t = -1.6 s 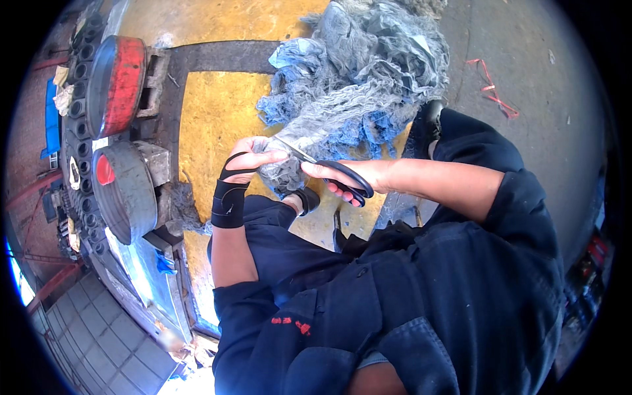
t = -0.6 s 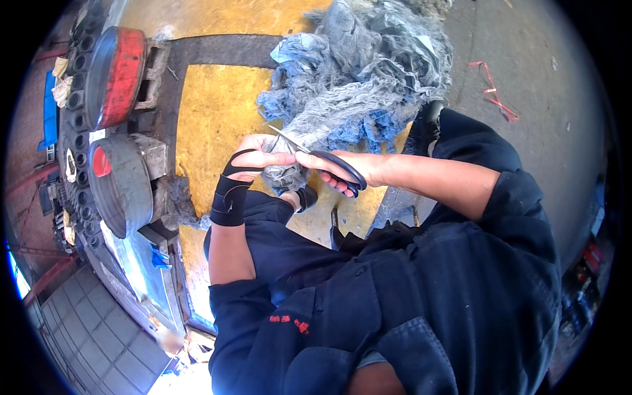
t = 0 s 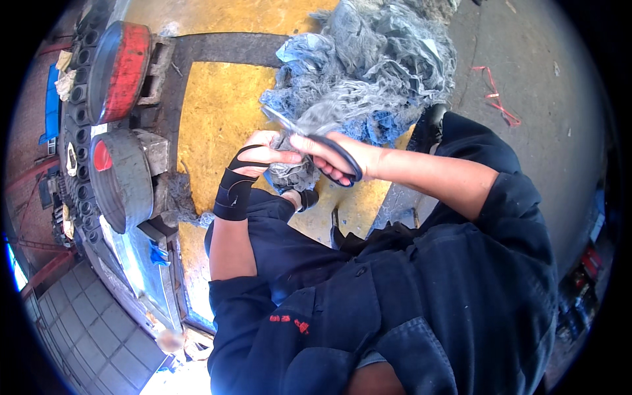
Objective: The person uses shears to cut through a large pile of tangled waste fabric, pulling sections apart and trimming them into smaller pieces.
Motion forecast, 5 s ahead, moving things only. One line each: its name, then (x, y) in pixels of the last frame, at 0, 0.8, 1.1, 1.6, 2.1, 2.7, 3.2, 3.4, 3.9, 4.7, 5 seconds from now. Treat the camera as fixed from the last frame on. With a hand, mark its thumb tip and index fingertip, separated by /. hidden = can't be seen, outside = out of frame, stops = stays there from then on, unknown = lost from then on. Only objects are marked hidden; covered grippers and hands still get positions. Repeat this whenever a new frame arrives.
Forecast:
black-handled shears: (314, 141) (299, 102) (322, 106) (349, 113) (377, 117) (382, 105) (491, 27) (509, 39) (496, 34) (444, 15) (406, 13)
small grey fabric scrap: (291, 172) (222, 152) (196, 176) (116, 249) (258, 284) (225, 237) stops
left hand: (298, 156)/(301, 146) (180, 150)/(196, 163) (116, 205)/(135, 211) (85, 302)/(90, 295) (227, 303)/(226, 304) (230, 314)/(228, 315) (185, 278)/(179, 274) (201, 191)/(194, 181) (360, 92)/(348, 78) (313, 38)/(316, 35) (189, 49)/(205, 35)
right hand: (298, 135)/(328, 165) (297, 133)/(303, 114) (307, 125)/(324, 123) (319, 113)/(336, 115) (349, 115)/(364, 120) (364, 87)/(378, 100) (470, 16)/(469, 33) (492, 18)/(485, 26) (479, 16)/(474, 26) (431, 21)/(437, 16) (399, 32)/(405, 22)

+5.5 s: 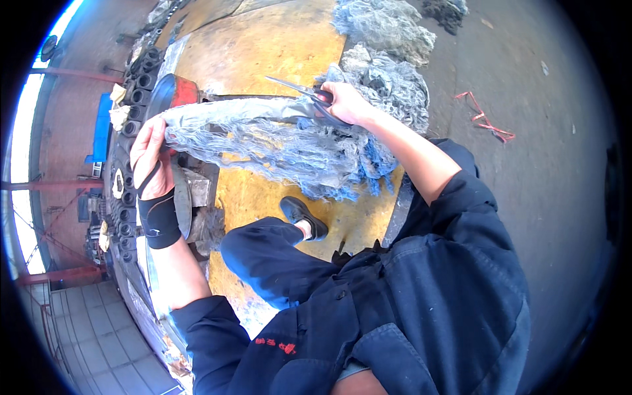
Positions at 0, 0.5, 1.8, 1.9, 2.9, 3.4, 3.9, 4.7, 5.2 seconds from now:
black-handled shears: (316, 96) (312, 83) (301, 116) (302, 116) (296, 113) (294, 113) (300, 110) (299, 122) (302, 169)
large tangle of grey-blue fabric: (321, 138) (306, 152) (343, 145) (343, 146) (344, 142) (348, 145) (349, 135) (333, 134) (342, 136)
left hand: (156, 126)/(164, 116) (146, 171)/(151, 167) (310, 146)/(313, 126) (309, 147)/(312, 127) (297, 148)/(301, 145) (292, 137)/(299, 124) (300, 140)/(301, 135) (273, 151)/(279, 152) (270, 154)/(275, 156)
right hand: (315, 110)/(322, 102) (312, 102)/(317, 96) (309, 132)/(311, 122) (311, 132)/(312, 122) (303, 134)/(305, 123) (302, 125)/(303, 120) (304, 122)/(309, 115) (287, 128)/(308, 145) (289, 164)/(307, 191)

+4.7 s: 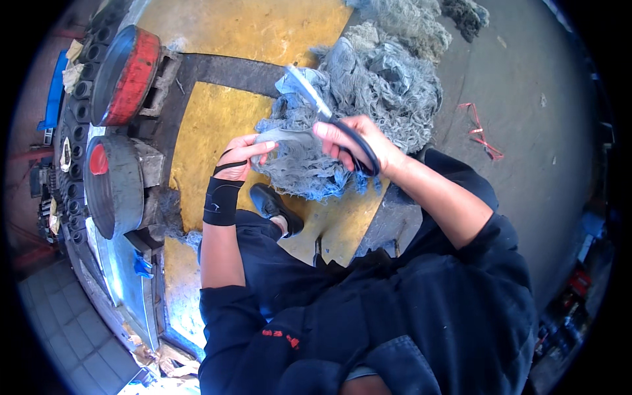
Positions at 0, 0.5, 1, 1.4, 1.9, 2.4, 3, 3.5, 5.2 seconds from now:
black-handled shears: (331, 120) (315, 178) (309, 165) (312, 166) (311, 150) (299, 124) (456, 62) (501, 75) hidden
large tangle of grey-blue fabric: (336, 123) (344, 125) (346, 126) (347, 123) (347, 118) (348, 135) (363, 154) (369, 140) (368, 128)
left hand: (270, 144)/(276, 145) (266, 148)/(271, 150) (277, 142)/(281, 144) (279, 141)/(290, 130) (284, 144)/(288, 150) (287, 135)/(294, 140) (149, 154)/(157, 155) (82, 197)/(84, 199) (338, 176)/(331, 167)
right hand: (317, 130)/(333, 153) (300, 172)/(316, 206) (294, 157)/(313, 191) (301, 163)/(326, 193) (303, 144)/(328, 176) (309, 146)/(317, 135) (444, 46)/(444, 54) (499, 68)/(495, 71) unknown

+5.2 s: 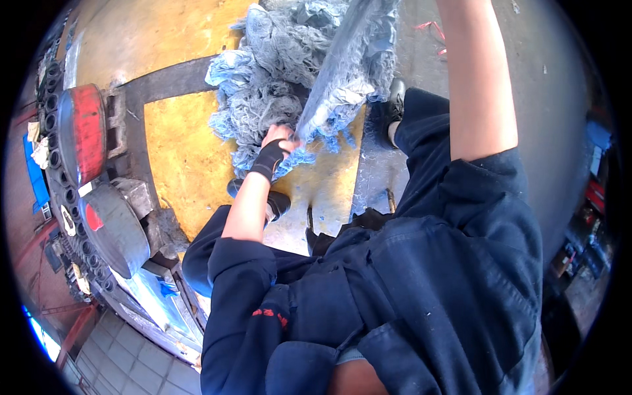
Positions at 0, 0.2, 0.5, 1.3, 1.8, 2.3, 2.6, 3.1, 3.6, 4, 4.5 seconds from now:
black-handled shears: hidden hidden hidden (294, 199) (274, 186) (271, 189) (273, 189) (269, 184) (280, 145) (292, 141) (294, 127)
large tangle of grey-blue fabric: (316, 84) (312, 88) (293, 104) (297, 92) (299, 90) (300, 91) (302, 91) (303, 88) (307, 78) (294, 81) (294, 81)
pale grey fabric strip: hidden hidden hidden (244, 200) (240, 190) (240, 193) (242, 190) (243, 191) (250, 177) (164, 197) (171, 295)
left hand: (301, 145)/(291, 138) (287, 172)/(280, 164) (253, 183)/(254, 184) (241, 179)/(241, 174) (239, 174)/(242, 165) (238, 174)/(241, 164) (238, 172)/(241, 162) (243, 174)/(249, 165) (227, 164)/(233, 154) (114, 236)/(103, 216) (150, 318)/(145, 316)

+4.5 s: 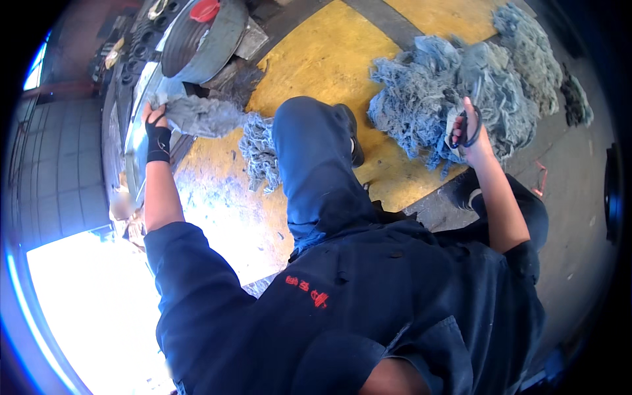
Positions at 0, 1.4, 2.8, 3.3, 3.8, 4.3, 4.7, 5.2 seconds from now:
black-handled shears: (469, 118) (572, 134) (495, 70) (528, 87) (529, 80) (512, 73) (483, 65) (472, 66)
large tangle of grey-blue fabric: (449, 102) (452, 107) (447, 88) (437, 90) (435, 96) (450, 110) (453, 110) (447, 108)
left hand: (159, 109)/(158, 103) (483, 85)/(491, 83) outside outside (345, 5)/(334, 16) (390, 66)/(385, 59) (460, 89)/(460, 85) (447, 66)/(449, 73)
right hand: (465, 96)/(459, 119) (569, 116)/(562, 124) (490, 85)/(498, 88) (514, 92)/(519, 91) (516, 81)/(521, 85) (497, 77)/(503, 76) (473, 76)/(477, 77) (462, 84)/(463, 79)

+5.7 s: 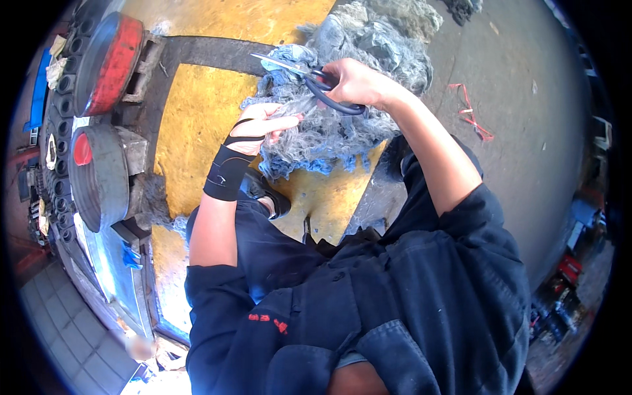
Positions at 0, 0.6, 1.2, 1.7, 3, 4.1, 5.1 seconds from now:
black-handled shears: (310, 79) (327, 97) (311, 146) (310, 128) (311, 85) (480, 60) (514, 66)
large tangle of grey-blue fabric: (326, 120) (333, 108) (342, 99) (346, 93) (342, 110) (356, 129) (345, 119)
left hand: (295, 119)/(295, 116) (265, 121)/(269, 122) (265, 120)/(261, 112) (282, 112)/(288, 93) (297, 114)/(303, 113) (140, 148)/(146, 155) (201, 127)/(193, 115)
right hand: (323, 102)/(327, 89) (308, 102)/(324, 125) (299, 134)/(312, 175) (298, 121)/(313, 156) (299, 110)/(317, 98) (486, 40)/(481, 44) (517, 39)/(518, 40)

